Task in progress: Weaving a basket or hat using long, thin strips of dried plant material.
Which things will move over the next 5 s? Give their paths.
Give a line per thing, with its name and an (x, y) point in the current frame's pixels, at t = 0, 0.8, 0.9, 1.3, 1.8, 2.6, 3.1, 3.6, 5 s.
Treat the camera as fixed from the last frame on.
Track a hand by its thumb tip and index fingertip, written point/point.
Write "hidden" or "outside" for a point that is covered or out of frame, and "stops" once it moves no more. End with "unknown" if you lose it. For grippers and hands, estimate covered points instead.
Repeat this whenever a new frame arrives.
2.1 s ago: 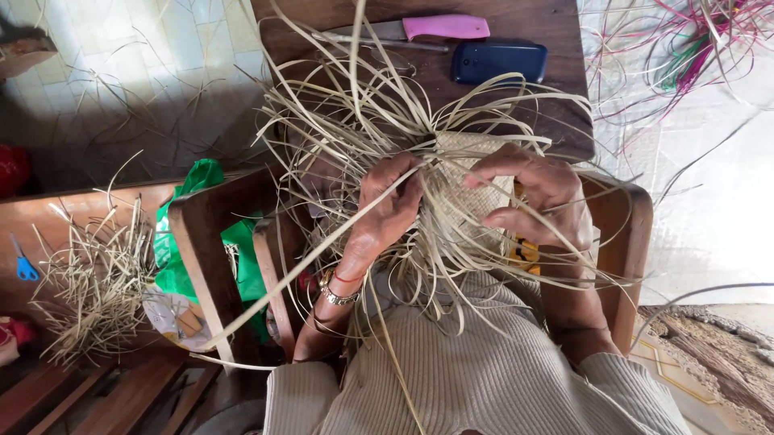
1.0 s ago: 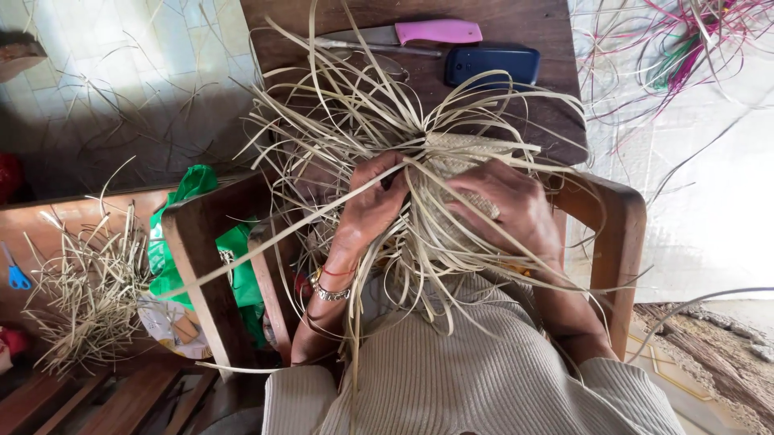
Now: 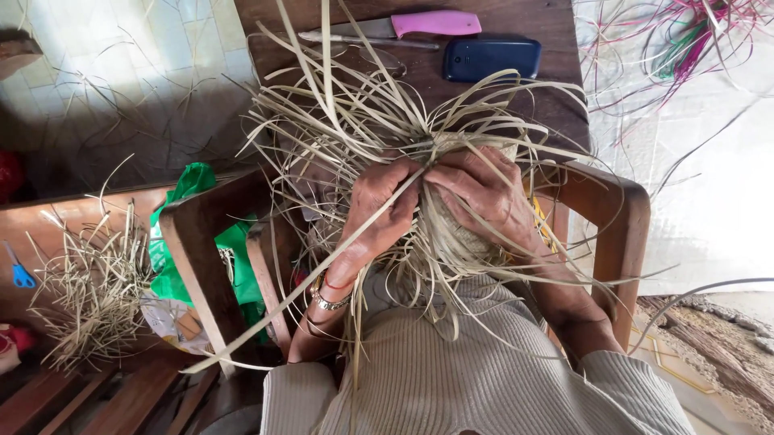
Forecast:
partly woven straw basket with loose strips: (450, 199) (450, 196) (450, 196) (452, 196) (452, 200) (467, 196) (463, 204) (454, 217) (437, 215)
left hand: (412, 181)/(430, 179) (422, 169)/(430, 161) (425, 168)/(432, 164) (425, 181)/(435, 183) (430, 178)/(437, 180) (465, 168)/(479, 161) (438, 179)/(448, 164) (438, 199)/(445, 189) (421, 188)/(412, 222)
right hand: (437, 175)/(420, 173) (441, 180)/(430, 182) (440, 182)/(431, 183) (442, 173)/(432, 171) (445, 167)/(443, 162) (471, 194)/(478, 188) (466, 196)/(459, 191) (468, 188)/(462, 195) (430, 202)/(422, 195)

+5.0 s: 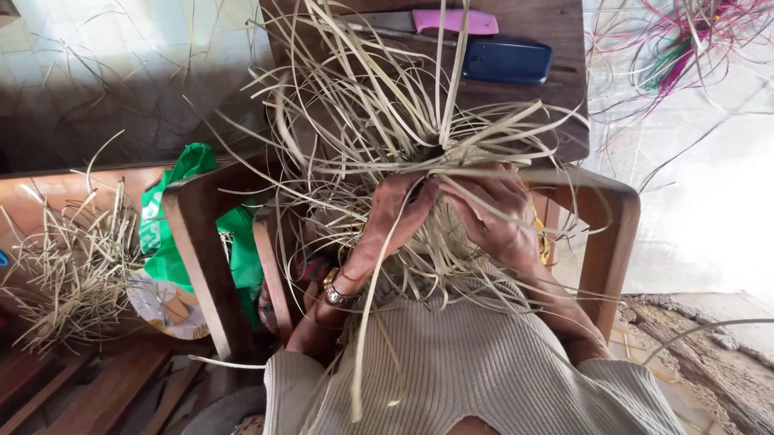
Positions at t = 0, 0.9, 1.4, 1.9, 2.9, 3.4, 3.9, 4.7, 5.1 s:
partly woven straw basket with loose strips: (452, 205) (453, 200) (459, 196) (458, 201) (444, 192) (439, 192) (437, 194) (440, 200) (440, 203)
left hand: (437, 179)/(427, 211) (426, 168)/(432, 161) (430, 166)/(432, 176) (427, 182)/(426, 188) (432, 173)/(416, 162) (346, 173)/(351, 171) (328, 167)/(307, 154) (408, 192)/(414, 192) (412, 183)/(424, 180)
right hand: (448, 192)/(441, 185) (444, 173)/(451, 169) (440, 231)/(443, 226) (505, 260)/(494, 236) (441, 184)/(435, 158) (437, 178)/(427, 161) (438, 177)/(429, 165) (433, 180)/(423, 167) (430, 201)/(428, 200)

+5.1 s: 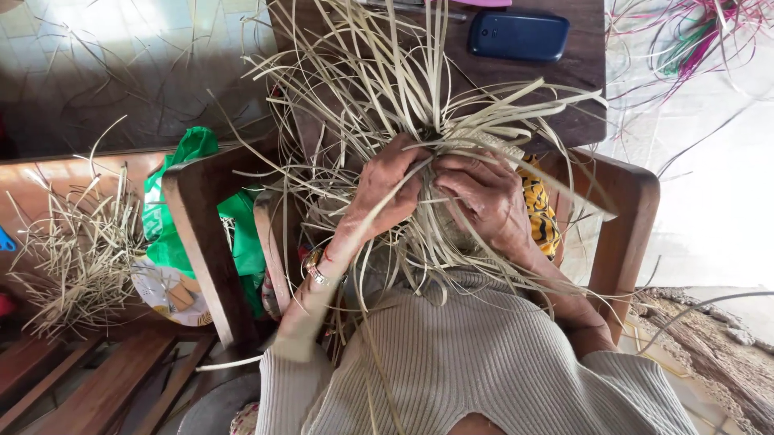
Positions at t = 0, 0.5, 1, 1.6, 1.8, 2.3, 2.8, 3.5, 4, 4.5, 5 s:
partly woven straw basket with loose strips: (447, 186) (447, 187) (451, 187) (452, 185) (454, 185) (455, 184) (455, 184) stops
left hand: (418, 166)/(431, 163) (418, 168)/(427, 167) (424, 169)/(434, 169) (429, 166)/(433, 170) (432, 166)/(438, 173) (431, 155)/(441, 157) (430, 160)/(440, 158) (438, 163)/(449, 157) (447, 160)/(451, 162) (439, 156)/(440, 157) (448, 155)/(442, 156)
right hand: (436, 184)/(434, 182) (444, 190)/(438, 173) (453, 161)/(446, 162) (451, 153)/(448, 151) (449, 171)/(447, 170) (467, 170)/(463, 162) (454, 165)/(448, 157) (472, 153)/(471, 147) (460, 167)/(460, 162) (464, 151)/(455, 141) (464, 189)/(463, 174)

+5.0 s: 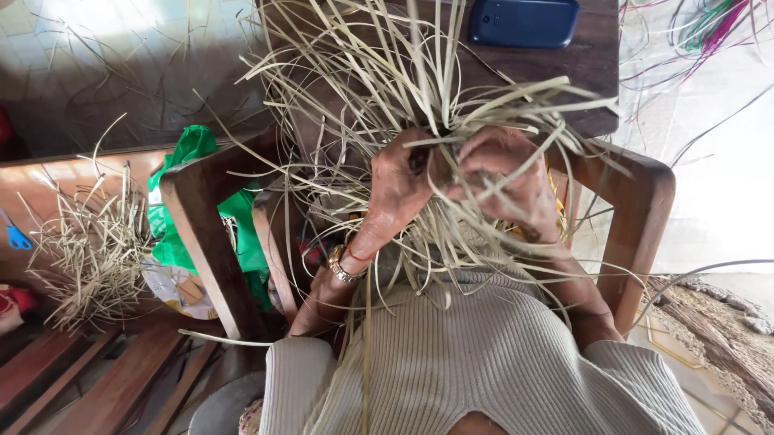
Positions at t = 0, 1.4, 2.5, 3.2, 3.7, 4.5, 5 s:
left hand: (446, 153)/(440, 155) (442, 161)/(438, 152) (382, 134)/(387, 125) (420, 150)/(416, 151) (415, 156)/(422, 151) (428, 172)/(440, 169) (431, 162)/(437, 165)
right hand: (463, 191)/(462, 174) (450, 214)/(448, 177) (437, 183)/(442, 156) (441, 176)/(444, 153) (452, 157)/(454, 137) (449, 172)/(442, 163) (457, 174)/(452, 171)

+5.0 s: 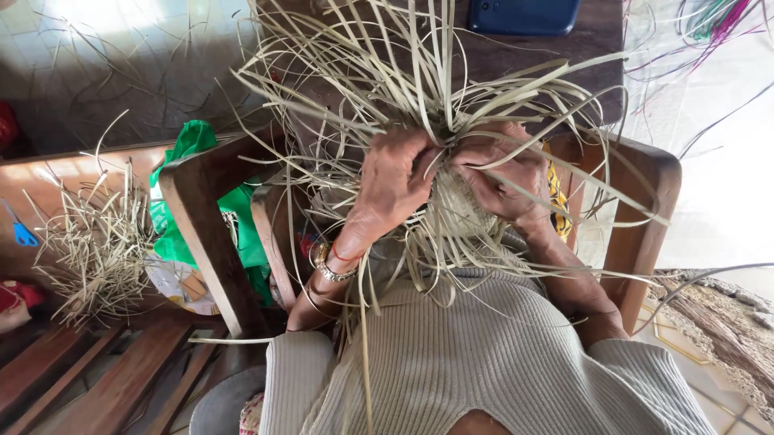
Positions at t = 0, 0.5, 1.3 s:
left hand: (429, 153)/(436, 156) (440, 156)/(451, 151) (447, 157)/(454, 156)
right hand: (455, 165)/(450, 161) (462, 145)/(456, 145) (463, 163)/(464, 158)

